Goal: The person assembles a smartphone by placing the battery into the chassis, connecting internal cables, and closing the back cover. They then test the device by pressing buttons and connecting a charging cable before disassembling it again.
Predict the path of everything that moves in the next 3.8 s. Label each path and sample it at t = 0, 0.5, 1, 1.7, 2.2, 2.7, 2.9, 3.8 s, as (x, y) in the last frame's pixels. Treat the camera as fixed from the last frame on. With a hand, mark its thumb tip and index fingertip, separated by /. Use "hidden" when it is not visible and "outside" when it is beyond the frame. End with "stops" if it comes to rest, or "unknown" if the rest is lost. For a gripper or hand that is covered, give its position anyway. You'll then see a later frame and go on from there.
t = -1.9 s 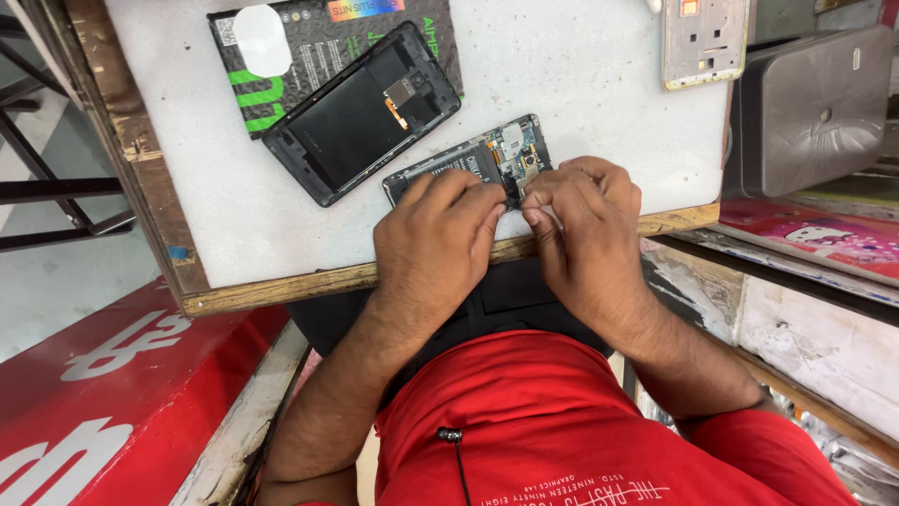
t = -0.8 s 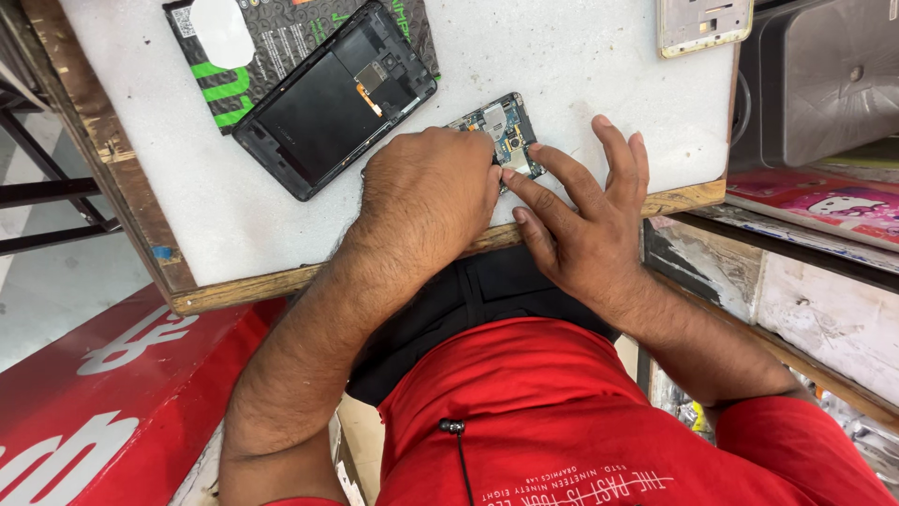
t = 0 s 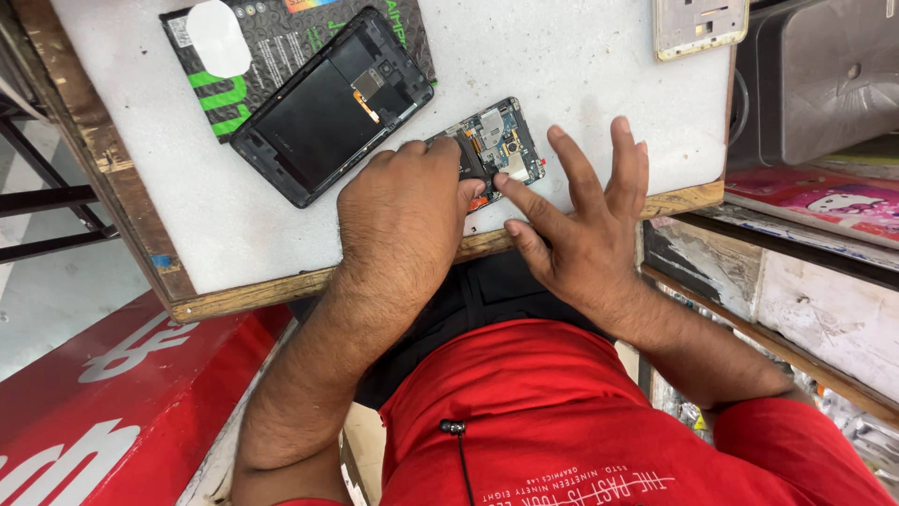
smartphone body with screen and exposed battery: (472, 157) (468, 162) (466, 163) (456, 174) (469, 179) (454, 183) (453, 176) (458, 174)
left hand: (481, 190)/(440, 169) (476, 183)/(439, 177) (470, 178)/(440, 176) (452, 166)/(433, 171) (358, 236)/(353, 216) (424, 258)/(395, 208) (415, 244)/(392, 201) (481, 244)/(473, 192)
right hand: (504, 225)/(503, 186) (499, 240)/(495, 191) (486, 250)/(478, 195) (525, 251)/(529, 186) (471, 295)/(462, 230) (464, 297)/(457, 228) (470, 300)/(451, 240) (511, 264)/(507, 211)

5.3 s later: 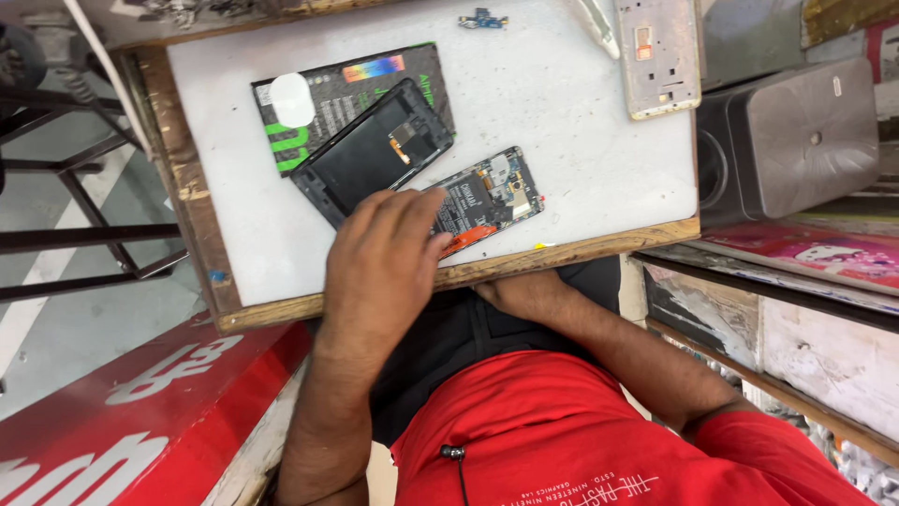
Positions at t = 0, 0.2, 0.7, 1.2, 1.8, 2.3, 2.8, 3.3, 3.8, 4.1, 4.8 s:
smartphone body with screen and exposed battery: (468, 208) (477, 196) (488, 198) (509, 201) (511, 236) (519, 243) (518, 230) (523, 208) (497, 192) (492, 192) (482, 190)
left hand: (445, 238)/(435, 190) (472, 234)/(464, 163) (486, 214)/(476, 173) (500, 213)/(481, 192) (520, 237)/(505, 206) (525, 244)/(509, 223) (512, 229)/(506, 202) (513, 212)/(494, 168) (483, 198)/(477, 168) (483, 196)/(467, 154) (348, 208)/(291, 144)
right hand: (470, 282)/(461, 249) (484, 294)/(474, 261) (543, 307)/(520, 300) (550, 207)/(544, 159) (532, 244)/(529, 211) (529, 249)/(529, 219) (548, 236)/(540, 211) (575, 210)/(556, 185) (599, 165)/(598, 126) (580, 178)/(573, 152) (566, 181)/(562, 153)

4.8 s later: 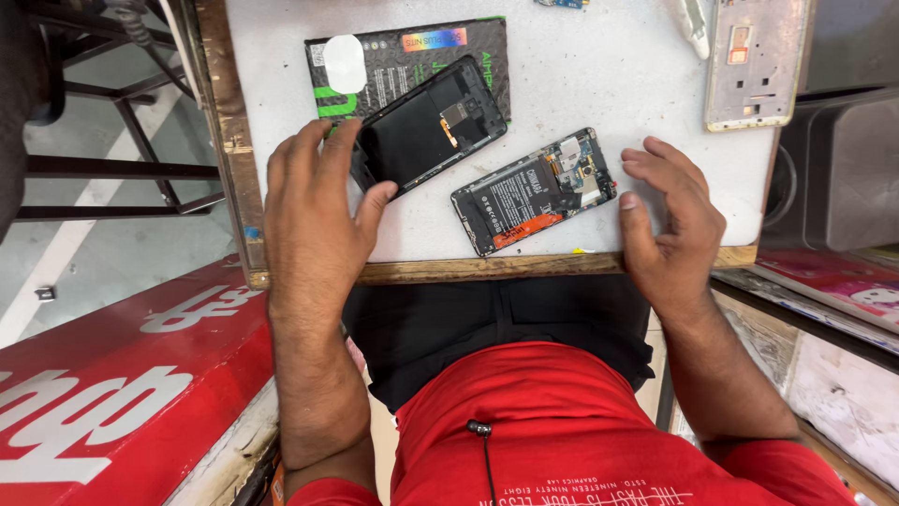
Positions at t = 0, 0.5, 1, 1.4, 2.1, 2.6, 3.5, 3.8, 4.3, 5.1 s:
smartphone body with screen and exposed battery: (534, 191) (534, 191) (534, 191) (534, 191) (534, 191) (536, 194) (564, 186) (564, 186) (564, 186) (568, 165)
black phone back cover: (424, 126) (434, 134) (449, 117) (420, 113) (365, 109) (340, 119) (542, 129) (550, 142) (623, 99) (782, 135)
left hand: (398, 194)/(352, 122) (424, 204)/(385, 111) (417, 156)/(403, 128) (408, 166)/(405, 115) (305, 136)/(396, 90) (283, 162)/(373, 106) (503, 187)/(512, 126) (516, 182)/(516, 138) (498, 158)/(483, 81) (541, 194)/(548, 163)
right hand: (630, 193)/(631, 164) (607, 204)/(602, 180) (569, 240)/(575, 203) (562, 256)/(571, 205) (535, 276)/(557, 207) (454, 291)/(473, 201) (681, 185)/(675, 168) (628, 203)/(638, 162) (679, 96)/(688, 66) (876, 133)/(832, 116)

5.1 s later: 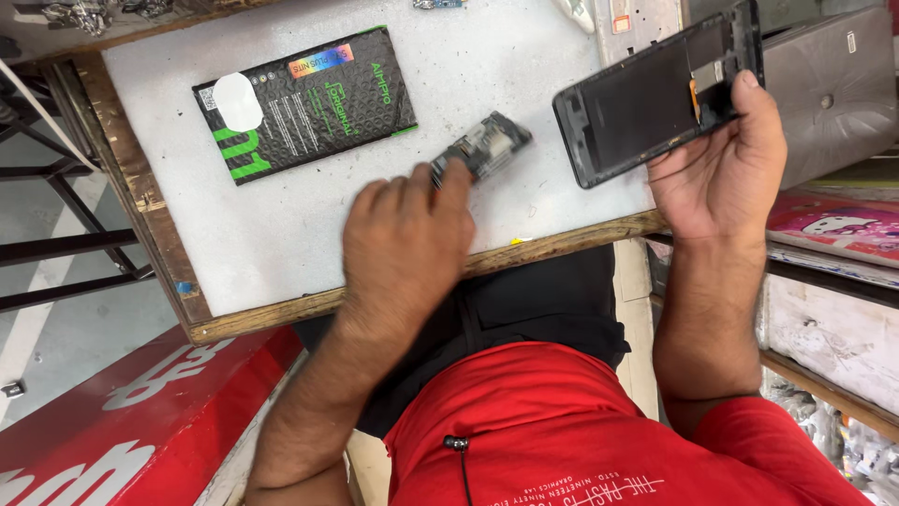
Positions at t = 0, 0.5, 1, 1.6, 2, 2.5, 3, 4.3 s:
smartphone body with screen and exposed battery: (464, 163) (329, 143) (342, 184) (408, 151) (378, 170) (399, 211) (404, 190) (415, 112)
black phone back cover: (657, 96) (554, 98) (465, 126) (465, 126) (465, 126) (465, 126) (465, 126) (489, 108)
left hand: (453, 195)/(450, 163) (313, 159)/(314, 134) (330, 195)/(342, 166) (331, 251)/(373, 252) (368, 203)/(409, 205) (128, 166)/(229, 165) (391, 227)/(391, 203) (409, 137)/(410, 108)
right hand: (750, 77)/(710, 67) (647, 68)/(597, 50) (533, 128)/(524, 79) (447, 190)/(440, 188) (435, 239)/(433, 238) (438, 234)/(422, 220) (446, 216)/(431, 201) (543, 93)/(538, 39)

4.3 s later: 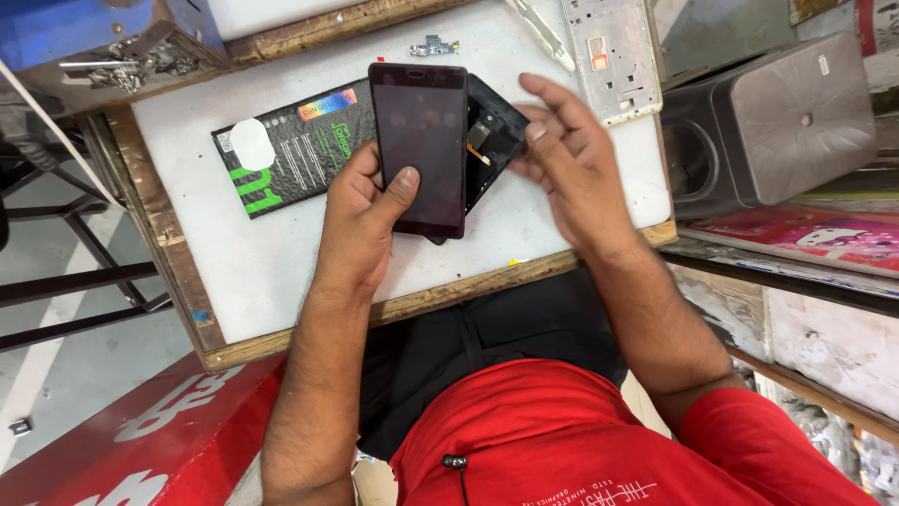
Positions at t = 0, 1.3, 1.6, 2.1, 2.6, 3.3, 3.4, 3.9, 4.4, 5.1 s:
smartphone body with screen and exposed battery: (420, 149) (464, 169) (462, 171) (473, 177) (488, 200) (495, 246) (478, 252) (452, 258) (446, 248) (411, 218)
black phone back cover: (486, 143) (465, 175) (459, 173) (462, 169) (485, 195) (495, 249) (479, 255) (452, 259) (445, 249) (415, 219)
left hand: (415, 171)/(415, 145) (448, 183)/(424, 146) (453, 186)/(426, 150) (462, 203)/(438, 167) (465, 227)/(452, 199) (484, 247)/(477, 223) (469, 249)/(457, 227) (438, 254)/(434, 243) (427, 255)/(408, 223) (492, 229)/(352, 152)
right hand: (534, 129)/(527, 83) (539, 135)/(504, 104) (540, 137)/(501, 106) (510, 164)/(499, 127) (527, 189)/(519, 168) (498, 259)/(497, 221) (487, 261)/(482, 227) (460, 271)/(458, 235) (460, 263)/(454, 230) (449, 250)/(411, 228)

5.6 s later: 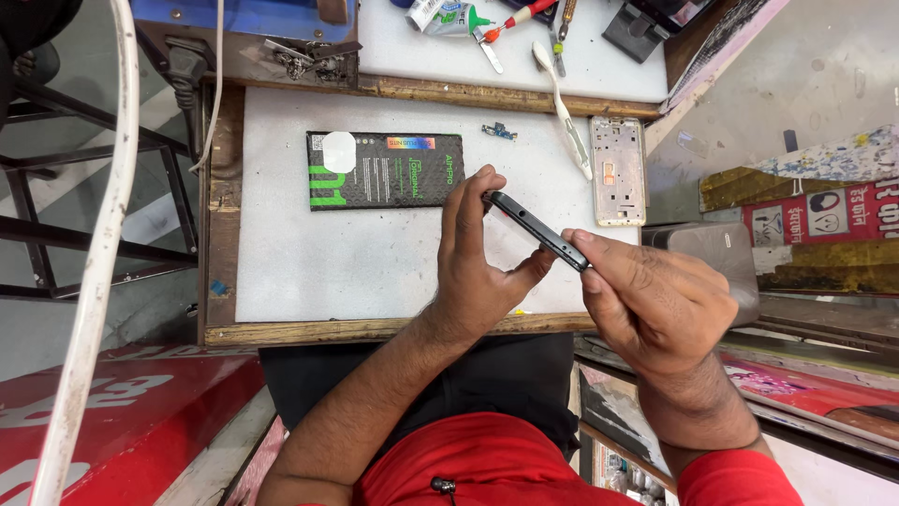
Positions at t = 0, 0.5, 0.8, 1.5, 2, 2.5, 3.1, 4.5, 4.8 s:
smartphone body with screen and exposed battery: (537, 232) (545, 244) (553, 239) (529, 229) (529, 234) (524, 227) (531, 231) (493, 273) (507, 275)
black phone back cover: (535, 235) (543, 247) (552, 241) (529, 231) (529, 236) (524, 229) (531, 232) (495, 279) (507, 280)
left hand: (556, 249)/(491, 169) (565, 258)/(489, 197) (554, 241)/(502, 193) (526, 224)/(524, 212) (526, 221)/(528, 218) (529, 223)/(543, 225) (543, 246)/(558, 237) (478, 283)/(480, 265) (495, 293)/(499, 258)
right hand: (587, 260)/(585, 235) (597, 276)/(595, 247) (613, 264)/(610, 244) (616, 290)/(617, 254) (613, 285)/(608, 257) (612, 280)/(616, 257) (590, 309)/(615, 247) (511, 286)/(507, 256) (516, 282)/(515, 258)

